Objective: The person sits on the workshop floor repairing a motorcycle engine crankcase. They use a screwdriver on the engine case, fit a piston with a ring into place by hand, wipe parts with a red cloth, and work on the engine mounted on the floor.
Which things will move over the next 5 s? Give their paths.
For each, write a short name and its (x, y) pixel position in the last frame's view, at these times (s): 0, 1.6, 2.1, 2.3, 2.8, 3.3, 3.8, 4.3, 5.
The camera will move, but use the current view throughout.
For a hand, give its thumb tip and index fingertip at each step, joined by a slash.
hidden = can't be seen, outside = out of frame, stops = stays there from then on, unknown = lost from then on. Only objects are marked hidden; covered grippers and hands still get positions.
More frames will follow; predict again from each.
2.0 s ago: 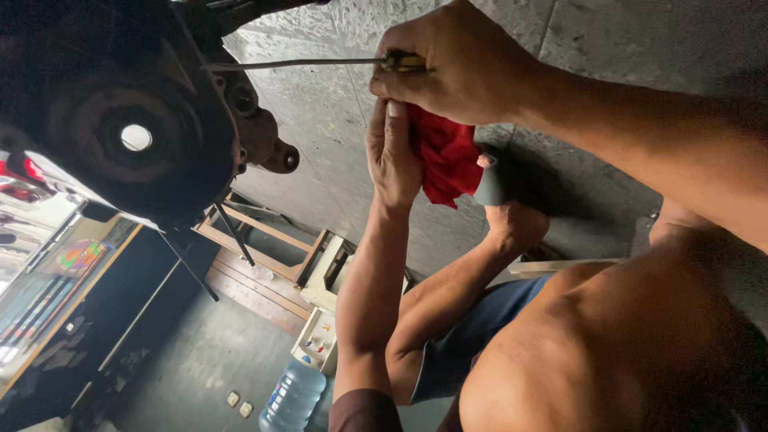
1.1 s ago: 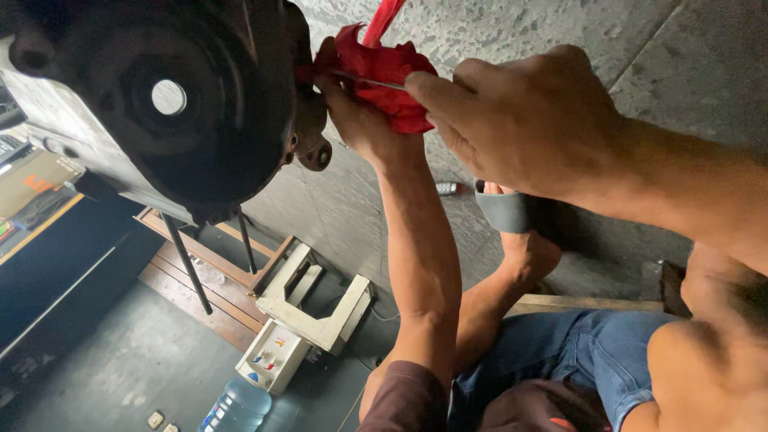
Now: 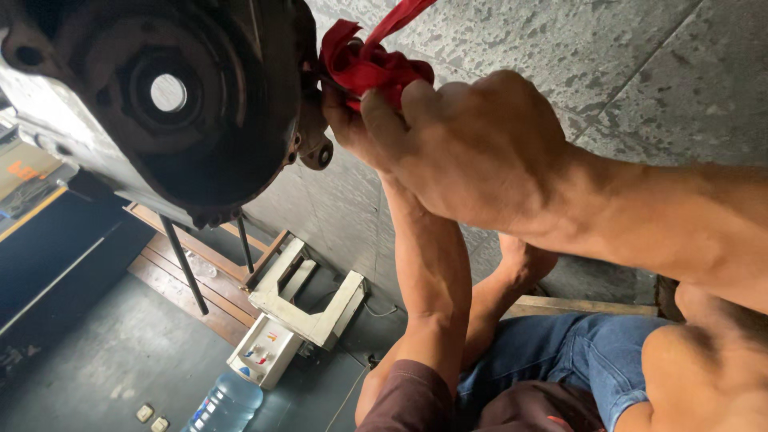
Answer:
yellow-handled screwdriver: (348, 94) (571, 150) (580, 168) (493, 227) (456, 256) (456, 248) (454, 244) (452, 242) (452, 254)
red cloth: (374, 67) (563, 136) (577, 134) (504, 171) (446, 250) (447, 247) (448, 242) (445, 239) (442, 247)
red air blow gun with green coiled hose: hidden hidden outside (472, 94) (372, 96) (369, 108) (401, 108) (401, 110) (404, 129)
left hand: (325, 84)/(352, 43) (536, 106)/(556, 105) (572, 116)/(563, 119) (507, 172)/(503, 166) (430, 229)/(439, 232) (429, 223)/(440, 229) (431, 220)/(441, 228) (428, 218)/(438, 223) (429, 224)/(439, 229)
right hand: (393, 143)/(368, 92) (727, 88)/(759, 47) (679, 95)/(718, 44) (489, 105)/(524, 97) (429, 109)/(432, 114) (409, 117)/(421, 111) (425, 125)/(443, 126) (423, 133)/(447, 122) (423, 147)/(448, 135)

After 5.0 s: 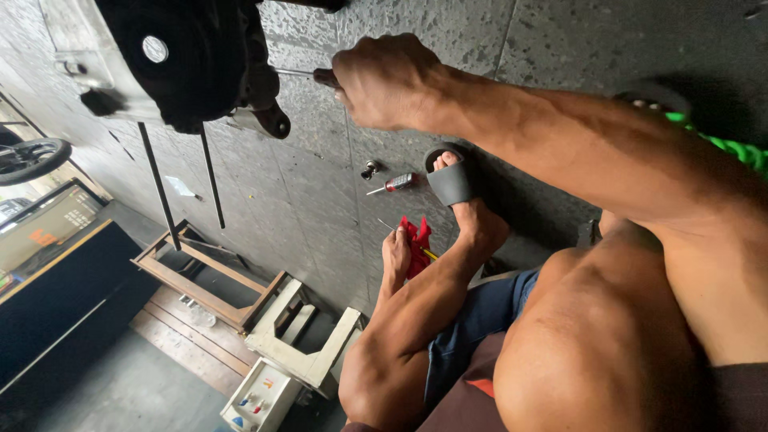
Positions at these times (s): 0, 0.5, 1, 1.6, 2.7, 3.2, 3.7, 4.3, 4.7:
yellow-handled screwdriver: (425, 251) (419, 260) (389, 217) (395, 202) (389, 218) (387, 225) (409, 199) (411, 199) (411, 205)
red cloth: (415, 245) (411, 249) (416, 228) (426, 216) (419, 230) (418, 236) (439, 212) (440, 211) (439, 219)
red air blow gun with green coiled hose: (328, 78) (316, 72) (327, 34) (348, 24) (329, 0) (334, 7) (335, 9) (333, 21) (336, 29)
left hand: (400, 223)/(411, 229) (448, 204)/(461, 211) (401, 212)/(413, 220) (409, 202)/(421, 209) (414, 211)/(407, 228) (433, 218)/(414, 240) (424, 198)/(435, 207) (426, 204)/(438, 213) (424, 206)/(435, 215)
right hand: (344, 91)/(366, 84) (352, 89)/(357, 85) (332, 53)/(352, 44) (350, 44)/(370, 28) (329, 25)/(355, 10) (332, 31)/(358, 15) (333, 34)/(354, 16) (328, 44)/(346, 35) (326, 51)/(341, 44)

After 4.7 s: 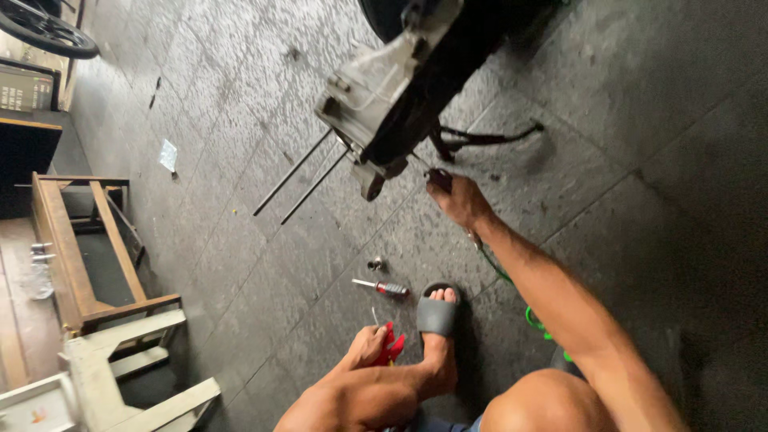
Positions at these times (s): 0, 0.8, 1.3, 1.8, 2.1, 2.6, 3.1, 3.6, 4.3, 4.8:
yellow-handled screwdriver: (376, 319) (358, 339) (358, 339) (355, 344) (356, 350) (362, 376) (369, 336) (338, 335) (356, 346) (403, 340)
red cloth: (390, 346) (371, 365) (369, 366) (365, 368) (369, 371) (362, 367) (368, 353) (336, 331) (353, 326) (397, 330)
red air blow gun with green coiled hose: (440, 180) (407, 172) (418, 185) (403, 187) (402, 188) (403, 185) (445, 220) (489, 255) (491, 278) (601, 306)
left hand: (386, 327)/(387, 340) (367, 345)/(368, 358) (367, 343)/(372, 355) (362, 345)/(364, 358) (361, 350)/(362, 364) (361, 342)/(360, 357) (374, 328)/(374, 340) (350, 308)/(335, 319) (362, 300)/(363, 313) (398, 318)/(393, 324)
right hand: (427, 186)/(434, 188) (412, 182)/(423, 185) (406, 193)/(415, 210) (403, 195)/(411, 207) (404, 195)/(412, 202) (402, 196)/(407, 207) unknown

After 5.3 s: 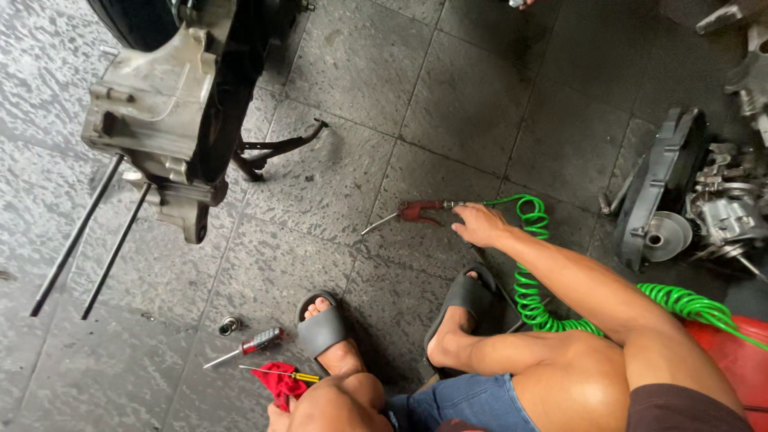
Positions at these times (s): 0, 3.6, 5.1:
red cloth: (280, 383) (309, 403) (309, 403)
metal piston with rings: hidden (568, 154) (562, 330)
left hand: (289, 372)/(284, 388) (274, 337)/(262, 328) (557, 373)/(559, 304)
right hand: (453, 225)/(455, 209) (556, 166)/(594, 146) (561, 379)/(591, 297)

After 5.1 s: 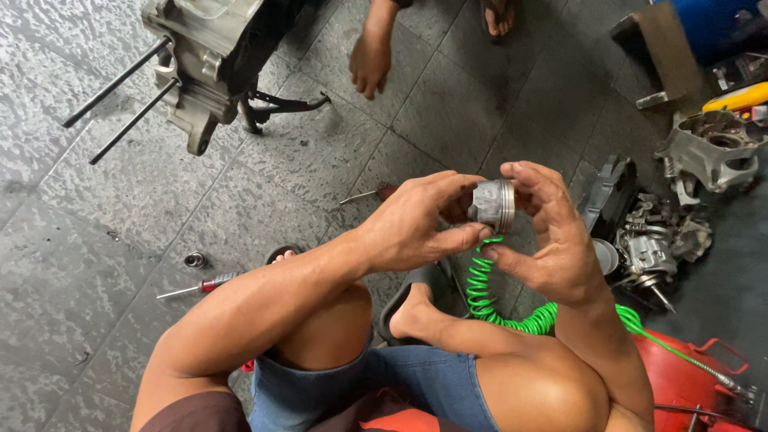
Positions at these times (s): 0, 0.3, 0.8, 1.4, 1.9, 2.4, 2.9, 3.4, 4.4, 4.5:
metal piston with rings: (492, 205) (490, 198) (492, 173) (491, 203) (491, 220) (500, 221) (510, 218) (520, 221) (510, 223) (511, 224)
left hand: (484, 236)/(493, 187) (473, 229)/(485, 179) (487, 204)/(485, 161) (489, 225)/(502, 177) (456, 159)/(496, 187) (494, 201)/(504, 186) (494, 246)/(515, 181) (496, 249)/(520, 183) (485, 255)/(514, 188) (487, 256)/(512, 187)
right hand: (487, 254)/(514, 174) (493, 245)/(512, 173) (486, 207)/(510, 150) (478, 221)/(510, 182) (473, 230)/(506, 196) (475, 225)/(510, 188) (485, 242)/(536, 194) (494, 243)/(544, 193) (491, 261)/(543, 194) (492, 262)/(540, 196)

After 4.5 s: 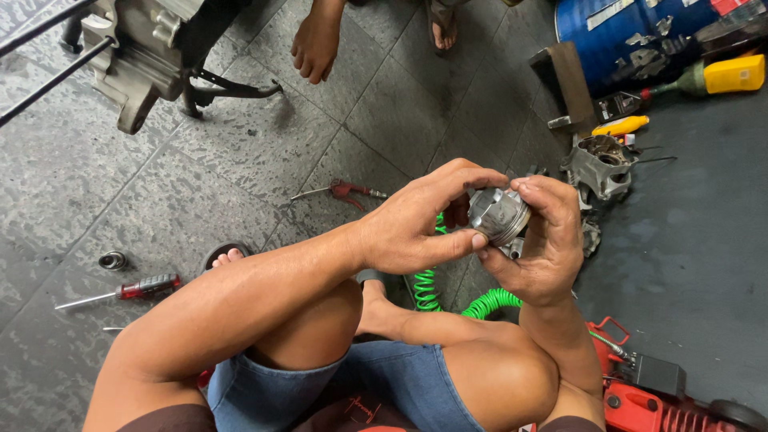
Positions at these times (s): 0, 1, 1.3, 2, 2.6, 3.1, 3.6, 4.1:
metal piston with rings: (498, 215) (499, 219) (498, 223) (478, 224) (511, 221) (512, 223) (506, 222) (494, 222)
left hand: (479, 243)/(502, 182) (486, 245)/(508, 191) (491, 244)/(512, 193) (470, 178)/(483, 188) (477, 219)/(493, 210) (492, 235)/(491, 222) (492, 232)/(483, 228) (490, 201)/(480, 225)
right hand: (478, 250)/(523, 191) (470, 247)/(522, 200) (468, 246)/(522, 206) (454, 245)/(500, 215) (480, 249)/(543, 201) (478, 246)/(543, 205) (478, 234)/(536, 206) (470, 232)/(524, 206)

